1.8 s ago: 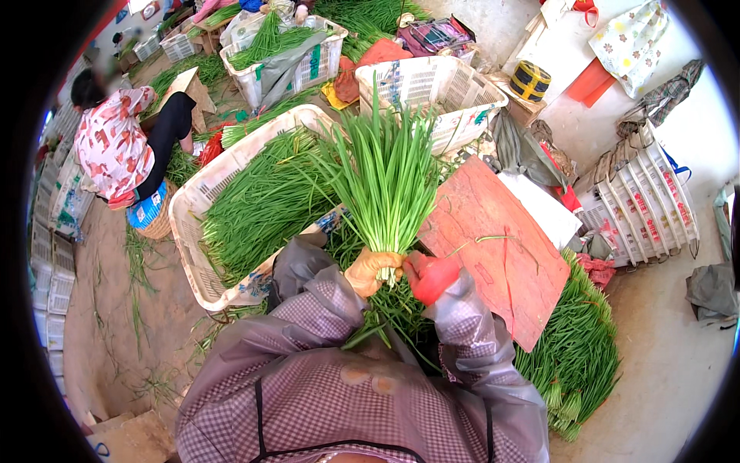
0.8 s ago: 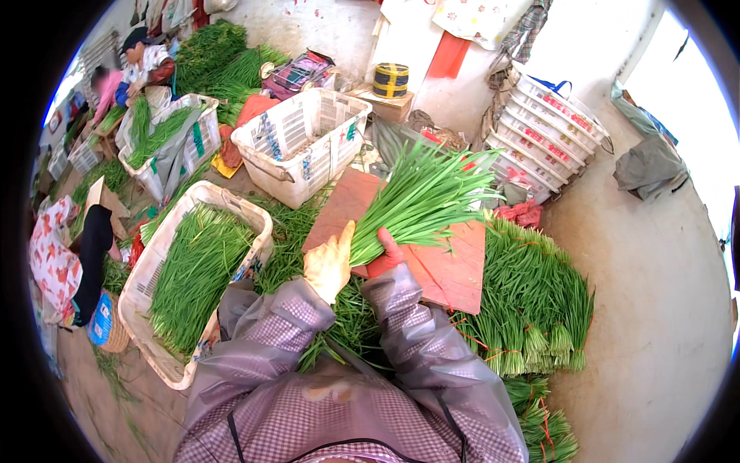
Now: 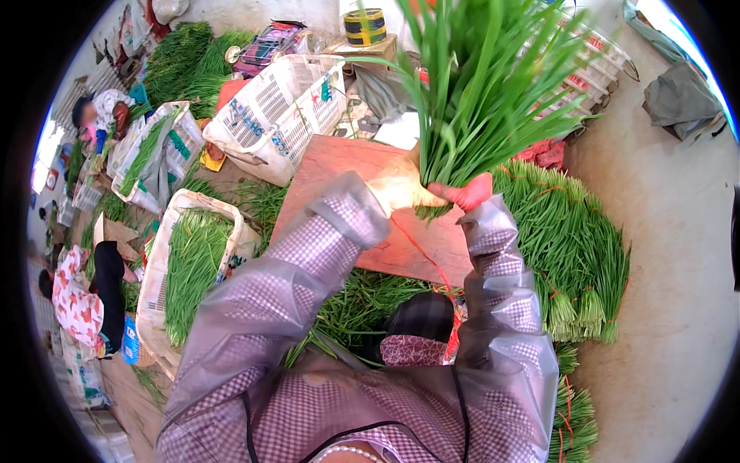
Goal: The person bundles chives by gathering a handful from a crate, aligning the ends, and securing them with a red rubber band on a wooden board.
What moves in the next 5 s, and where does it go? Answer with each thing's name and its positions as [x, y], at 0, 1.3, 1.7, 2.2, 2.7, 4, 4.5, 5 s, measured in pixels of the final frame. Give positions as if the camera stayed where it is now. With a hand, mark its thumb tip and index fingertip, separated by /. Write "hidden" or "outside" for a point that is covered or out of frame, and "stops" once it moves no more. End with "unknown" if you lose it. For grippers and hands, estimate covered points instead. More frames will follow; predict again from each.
bunch of trimmed green chives: [474, 104] [428, 199] [431, 203] [426, 173] stops
left hand: [451, 209]/[457, 155] [438, 234]/[410, 199] [375, 216]/[366, 203] [361, 174]/[360, 176] [249, 161]/[251, 149] [222, 263]/[199, 251] [196, 244]/[184, 240] [195, 254]/[183, 242]
right hand: [429, 188]/[437, 151] [429, 210]/[435, 207] [444, 205]/[450, 219] [455, 212]/[462, 217] [467, 190]/[468, 176] [215, 252]/[213, 240] [231, 245]/[217, 240] [226, 250]/[215, 244]

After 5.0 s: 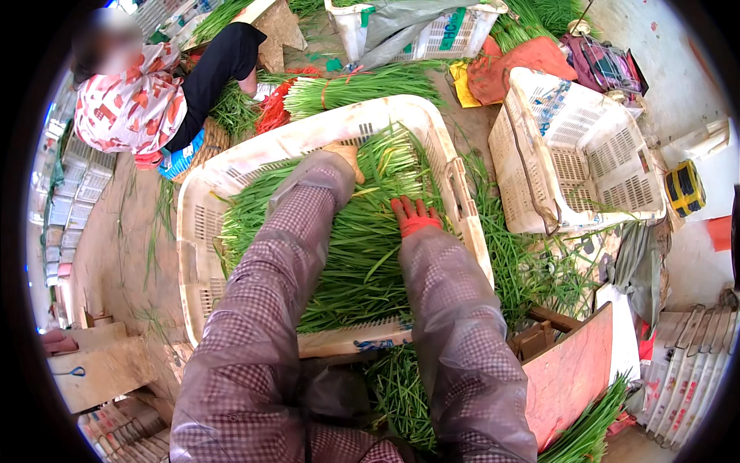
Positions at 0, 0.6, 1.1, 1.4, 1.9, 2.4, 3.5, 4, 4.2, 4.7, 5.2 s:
bunch of long green chives: [347, 174] [344, 163] [328, 199] [315, 237] [296, 240] [234, 270] outside hidden hidden [635, 448] outside
left hand: [357, 179]/[357, 142] [354, 173]/[354, 154] [331, 215]/[333, 191] [326, 262]/[334, 239] [268, 257]/[276, 256] [230, 297]/[274, 271] outside unknown
right hand: [400, 232]/[393, 204] [398, 247]/[395, 201] [409, 176]/[387, 201] [359, 218]/[336, 251] [333, 241]/[316, 263] [263, 327]/[277, 239] outside/[532, 459] unknown

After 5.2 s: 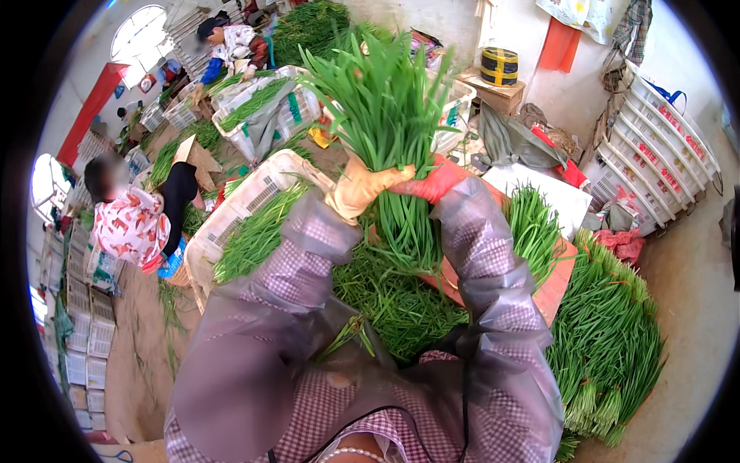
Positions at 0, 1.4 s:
bunch of long green chives: [395, 156] [240, 275]
left hand: [411, 173]/[409, 140] [193, 261]/[194, 256]
right hand: [392, 190]/[391, 155] [345, 279]/[341, 272]

